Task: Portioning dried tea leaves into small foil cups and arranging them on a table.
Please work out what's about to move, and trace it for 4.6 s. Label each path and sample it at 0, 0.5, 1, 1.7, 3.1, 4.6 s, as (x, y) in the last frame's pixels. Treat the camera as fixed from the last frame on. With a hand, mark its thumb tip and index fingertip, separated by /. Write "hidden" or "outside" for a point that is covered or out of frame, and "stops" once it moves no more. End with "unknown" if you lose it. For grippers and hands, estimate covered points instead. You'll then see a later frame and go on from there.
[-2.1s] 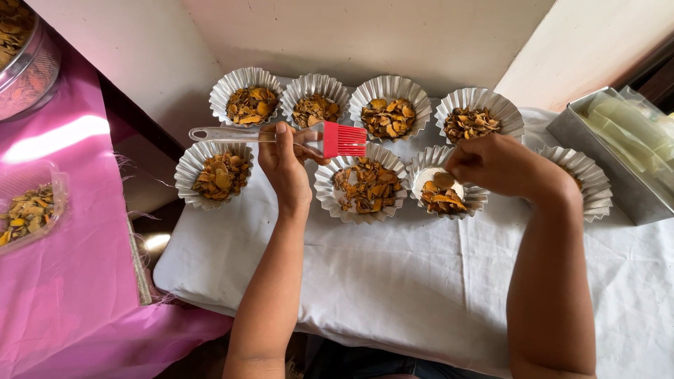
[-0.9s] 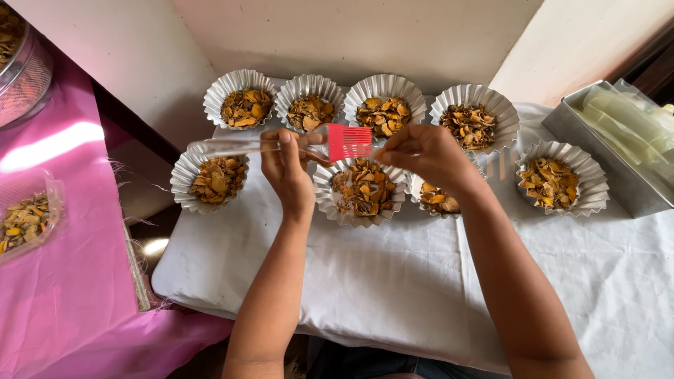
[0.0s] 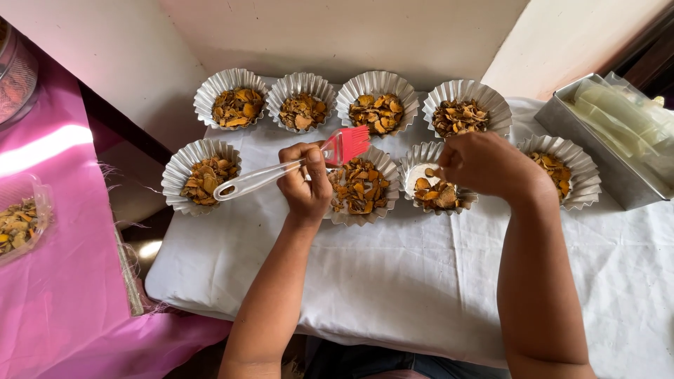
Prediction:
red silicone brush with clear handle: (301, 163) (291, 160) (289, 160) (274, 154) (288, 149) (291, 160)
left hand: (316, 152)/(317, 151) (303, 148)/(305, 150) (304, 148)/(307, 150) (275, 140)/(287, 147) (297, 139)/(305, 147) (305, 150)/(312, 155)
right hand: (442, 174)/(443, 170) (381, 181)/(376, 169) (361, 184)/(363, 173) (373, 153)/(373, 150) (377, 187)/(377, 180) (369, 149)/(370, 146)

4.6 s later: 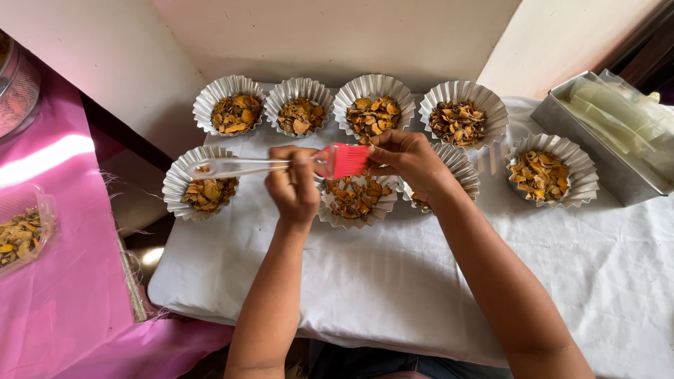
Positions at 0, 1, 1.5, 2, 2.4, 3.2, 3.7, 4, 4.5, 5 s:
red silicone brush with clear handle: (290, 164) (287, 157) (286, 159) (286, 158) (283, 152) (324, 157) (272, 143) (274, 145) (276, 147) (290, 151)
pinch of dried orange-brown slices: hidden hidden hidden hidden hidden hidden hidden (346, 194) (357, 176) (367, 150)
left hand: (303, 154)/(310, 159) (301, 147)/(306, 154) (302, 148)/(306, 153) (300, 147)/(304, 153) (293, 143)/(305, 150) (347, 161)/(346, 170) (286, 135)/(293, 139) (289, 135)/(297, 140) (289, 136)/(298, 142) (304, 142)/(313, 152)
right hand: (367, 151)/(368, 149) (373, 189)/(373, 180) (366, 201)/(364, 196) (366, 186)/(363, 185) (368, 156)/(368, 150) (437, 166)/(441, 171) (347, 196)/(349, 181) (353, 197)/(340, 184) (367, 183)/(360, 171) (367, 152)/(365, 150)

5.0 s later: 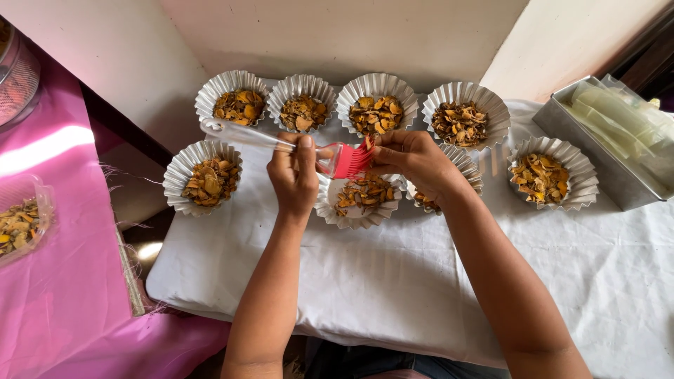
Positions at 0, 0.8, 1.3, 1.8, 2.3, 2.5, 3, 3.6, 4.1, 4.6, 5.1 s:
red silicone brush with clear handle: (294, 147) (288, 147) (287, 147) (285, 150) (284, 151) (287, 143) (310, 144) (316, 153) (307, 151) (312, 164) (312, 161)
pinch of dried orange-brown slices: (370, 148) (444, 190) hidden hidden hidden hidden hidden hidden hidden hidden hidden
left hand: (307, 139)/(317, 149) (300, 139)/(305, 146) (301, 137)/(308, 145) (298, 139)/(307, 145) (295, 139)/(304, 145) (297, 133)/(306, 140) (318, 136)/(324, 143) (311, 141)/(325, 147) (302, 138)/(313, 144) (320, 151)/(331, 155) (326, 154)/(332, 159)
right hand: (370, 151)/(368, 149) (459, 180)/(450, 179) (372, 202)/(373, 197) (373, 167)/(367, 167) (393, 149)/(385, 148) (431, 165)/(426, 164) (412, 195)/(412, 169) (424, 181)/(439, 172) (393, 189)/(395, 185) (396, 159)/(394, 157) (488, 179)/(481, 193)

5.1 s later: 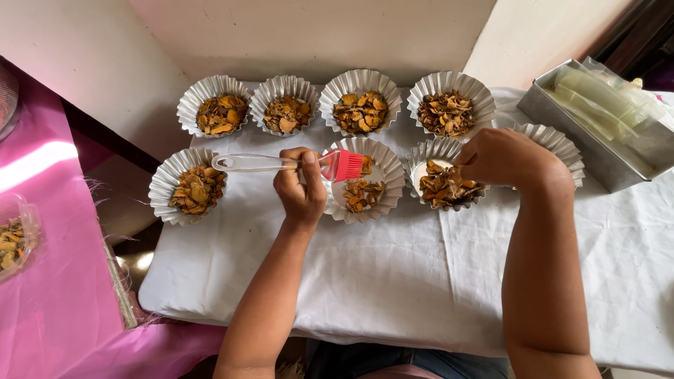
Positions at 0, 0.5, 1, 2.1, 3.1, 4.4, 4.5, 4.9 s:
red silicone brush with clear handle: (295, 164) (280, 164) (284, 164) (288, 166) (287, 157) (282, 159) (280, 161) (286, 159)
left hand: (308, 156)/(315, 161) (290, 152)/(300, 157) (295, 152)/(305, 157) (290, 154)/(303, 160) (290, 145)/(303, 152) (289, 147)/(299, 152) (288, 148)/(298, 153) (298, 149)/(306, 152)
right hand: (473, 172)/(467, 186) (362, 212)/(362, 190) (371, 185)/(369, 180) (382, 155)/(378, 150) (398, 170)/(399, 159) (372, 152)/(367, 144) (386, 156)/(379, 152) (411, 167)/(413, 167)

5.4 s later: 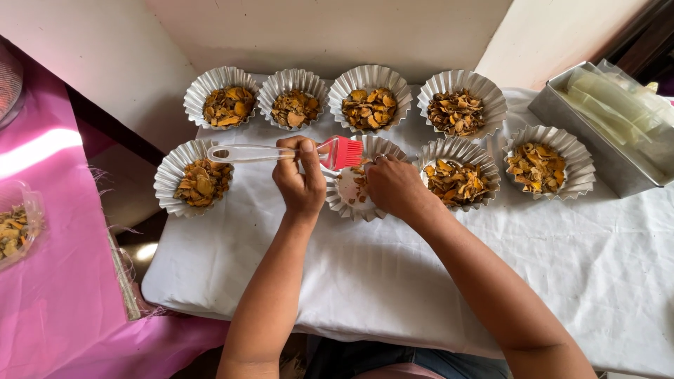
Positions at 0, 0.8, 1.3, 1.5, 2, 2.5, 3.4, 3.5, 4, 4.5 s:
red silicone brush with clear handle: (293, 154) (296, 154) (300, 153) (299, 156) (341, 159) (342, 161) (356, 163) (345, 156) (287, 148) (295, 148)
pinch of dried orange-brown slices: hidden (367, 177) (384, 156) (396, 147) (465, 160) hidden hidden hidden hidden hidden
left hand: (306, 144)/(314, 148) (310, 144)/(317, 149) (304, 140)/(318, 147) (313, 144)/(320, 151) (357, 154)/(351, 162) (351, 154)/(339, 165) (371, 163)/(371, 169) (360, 158)/(360, 162) (295, 135)/(305, 143) (306, 137)/(314, 144)
right hand: (373, 181)/(376, 178) (374, 190)/(376, 184) (385, 152)/(378, 149) (402, 142)/(391, 141) (471, 155)/(475, 175) (451, 159)/(448, 162) (443, 164)/(434, 154) (445, 162)/(435, 153) (380, 188)/(359, 167) (379, 189)/(372, 182)

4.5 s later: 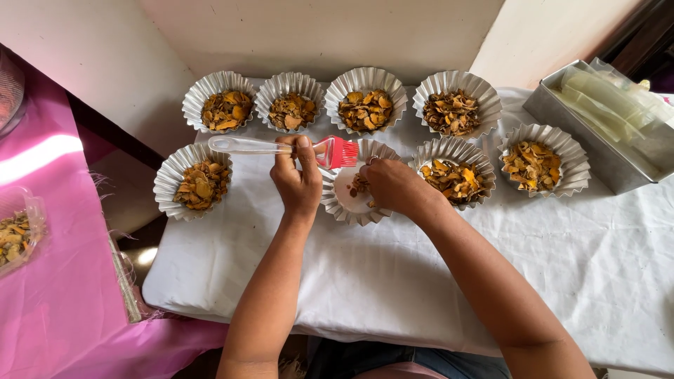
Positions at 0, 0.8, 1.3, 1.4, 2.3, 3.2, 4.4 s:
red silicone brush with clear handle: (291, 149) (303, 164) (286, 160) (285, 159) (284, 156) (289, 150) (312, 148)
left hand: (302, 139)/(310, 145) (311, 153)/(320, 158) (299, 150)/(309, 154) (297, 148)/(307, 152) (296, 144)/(304, 149) (300, 139)/(309, 147) (328, 148)/(329, 157)
right hand: (376, 189)/(369, 182) (382, 156)/(375, 150) (410, 149)/(402, 146) (439, 165)/(437, 163) (363, 189)/(370, 185) (390, 150)/(388, 148) (460, 162)/(461, 171)

